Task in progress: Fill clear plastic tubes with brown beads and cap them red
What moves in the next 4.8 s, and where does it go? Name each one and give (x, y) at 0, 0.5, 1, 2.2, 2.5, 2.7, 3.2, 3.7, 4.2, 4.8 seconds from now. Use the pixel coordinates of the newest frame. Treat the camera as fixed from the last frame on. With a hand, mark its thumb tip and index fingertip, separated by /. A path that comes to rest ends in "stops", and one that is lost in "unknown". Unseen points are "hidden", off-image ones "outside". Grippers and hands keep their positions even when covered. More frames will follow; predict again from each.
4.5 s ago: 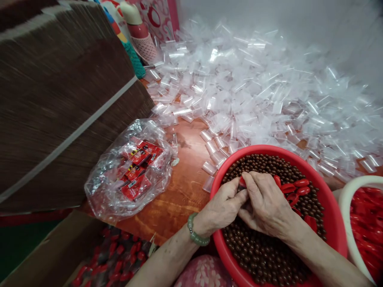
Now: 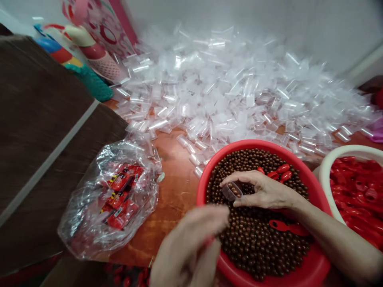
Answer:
clear plastic tube: (232, 191) (234, 191) (235, 195) (225, 188) (226, 196) (231, 202) (231, 198) (229, 198) (235, 202) (235, 204)
red plastic cap: hidden hidden hidden hidden hidden hidden hidden (262, 191) (239, 193) (236, 198)
left hand: (212, 226)/(208, 193) (234, 198)/(235, 178) (239, 198)/(245, 193) (236, 194)/(234, 184) (240, 199)/(239, 194) (244, 206)/(243, 204) (241, 202)/(242, 191) (243, 206)/(241, 193) (245, 211)/(247, 199) (241, 209)/(251, 203)
right hand: (234, 205)/(221, 188) (236, 203)/(227, 195) (237, 202)/(238, 197) (253, 182)/(246, 175) (277, 189)/(272, 188) (279, 196)/(274, 197) (268, 191)/(262, 193) (273, 181)/(271, 174) (253, 194)/(252, 185) (241, 203)/(231, 195)

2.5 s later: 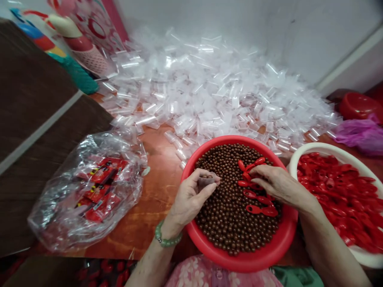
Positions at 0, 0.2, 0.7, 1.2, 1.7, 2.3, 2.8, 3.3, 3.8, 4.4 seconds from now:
clear plastic tube: (206, 183) (209, 187) (211, 184) (208, 183) (213, 186) (214, 190) (213, 187) (214, 190) (211, 189) (210, 190)
red plastic cap: hidden hidden hidden (237, 177) (216, 178) (214, 182) (216, 178) (217, 182) (215, 180) (211, 180)
left hand: (218, 184)/(218, 181) (220, 189)/(221, 189) (219, 187)/(221, 179) (218, 188)/(219, 179) (220, 192)/(224, 184) (219, 194)/(227, 188) (219, 192)/(223, 192) (220, 195)/(222, 197) (221, 193)/(222, 191) (218, 194)/(224, 190)
right hand: (254, 179)/(250, 179) (255, 186)/(252, 187) (247, 182)/(243, 185) (246, 168)/(245, 162) (228, 178)/(227, 170) (218, 187)/(208, 179) (218, 181)/(215, 178) (221, 187)/(217, 185) (214, 195)/(211, 177) (213, 196)/(209, 172)

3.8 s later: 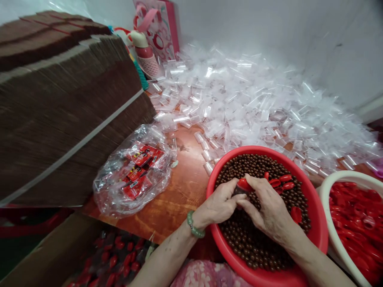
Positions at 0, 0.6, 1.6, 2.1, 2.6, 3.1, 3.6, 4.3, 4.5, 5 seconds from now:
clear plastic tube: (239, 192) (240, 192) (234, 210) hidden hidden hidden hidden hidden hidden hidden
red plastic cap: (244, 184) (243, 183) (234, 198) hidden hidden hidden hidden hidden hidden hidden
clear plastic tube: (209, 168) (209, 168) (209, 168) (209, 168) (207, 167) (188, 178) (245, 204) (247, 204) (247, 203) (244, 197)
handful of brown beads: hidden hidden hidden hidden hidden hidden (261, 183) (257, 188) (255, 192) (244, 195)
left hand: (249, 198)/(249, 196) (255, 196)/(254, 196) (233, 185)/(243, 193) unknown
right hand: (242, 198)/(242, 180) (238, 199)/(241, 175) (234, 213)/(231, 191) (235, 208)/(231, 196) (236, 198)/(231, 191) (222, 203)/(226, 211) (260, 166)/(254, 175) (270, 172)/(249, 182) (273, 175)/(250, 183) (248, 185)/(243, 186)

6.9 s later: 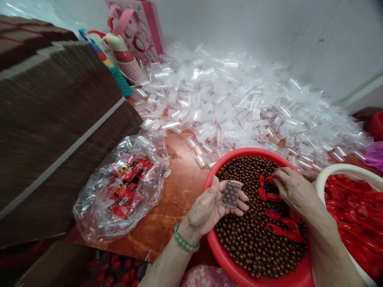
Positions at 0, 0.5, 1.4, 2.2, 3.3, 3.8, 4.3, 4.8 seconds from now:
red plastic cap: (271, 179) (261, 178) (260, 181) (251, 191) (241, 188) (239, 189) (234, 186) (232, 184)
left hand: (219, 175)/(242, 186) (238, 200)/(242, 189) (243, 199)/(249, 190) (243, 193)/(234, 189) (250, 201)/(254, 195) (251, 200)/(263, 187) (244, 198)/(246, 206) (241, 192)/(240, 204)
right hand: (275, 177)/(271, 181) (264, 166)/(253, 168) (258, 181)/(248, 175) (252, 195)/(245, 184) (244, 193)/(249, 189) (242, 192)/(245, 191) (232, 212)/(232, 183) (230, 202)/(229, 175)

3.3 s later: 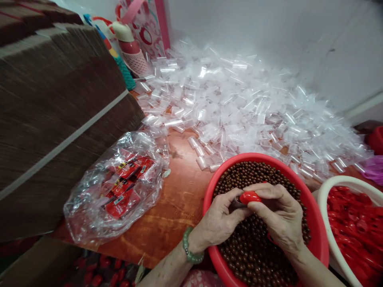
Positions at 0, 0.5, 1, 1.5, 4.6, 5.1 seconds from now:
red plastic cap: (250, 197) (248, 198) (241, 194) (238, 191) hidden hidden
clear plastic tube: hidden hidden hidden hidden (188, 188) (219, 218)
left hand: (258, 211)/(261, 204) (260, 211)/(272, 198) (253, 209)/(252, 216) (250, 201)/(246, 213) (191, 194)/(190, 177) (223, 230)/(214, 179)
right hand: (252, 203)/(259, 199) (250, 202)/(254, 201) (237, 221)/(240, 191) (234, 210)/(236, 182) unknown

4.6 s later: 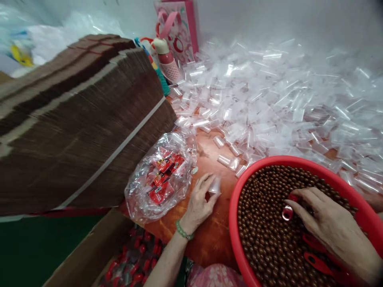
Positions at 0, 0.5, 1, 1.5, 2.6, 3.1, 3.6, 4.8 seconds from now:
clear plastic tube: (214, 186) (247, 222) (258, 233) (256, 216) (280, 232) (269, 219) (276, 210) hidden
clear plastic tube: hidden (247, 206) (269, 234) hidden (290, 205) (285, 215) (267, 200) (270, 210)
red plastic cap: hidden hidden hidden hidden hidden hidden (284, 214) (287, 207)
left hand: (216, 192)/(216, 176) (251, 236)/(242, 181) (253, 240)/(265, 190) (258, 228)/(257, 189) (281, 242)/(280, 213) (281, 216)/(277, 194) (275, 203)/(274, 197) (284, 217)/(286, 212)

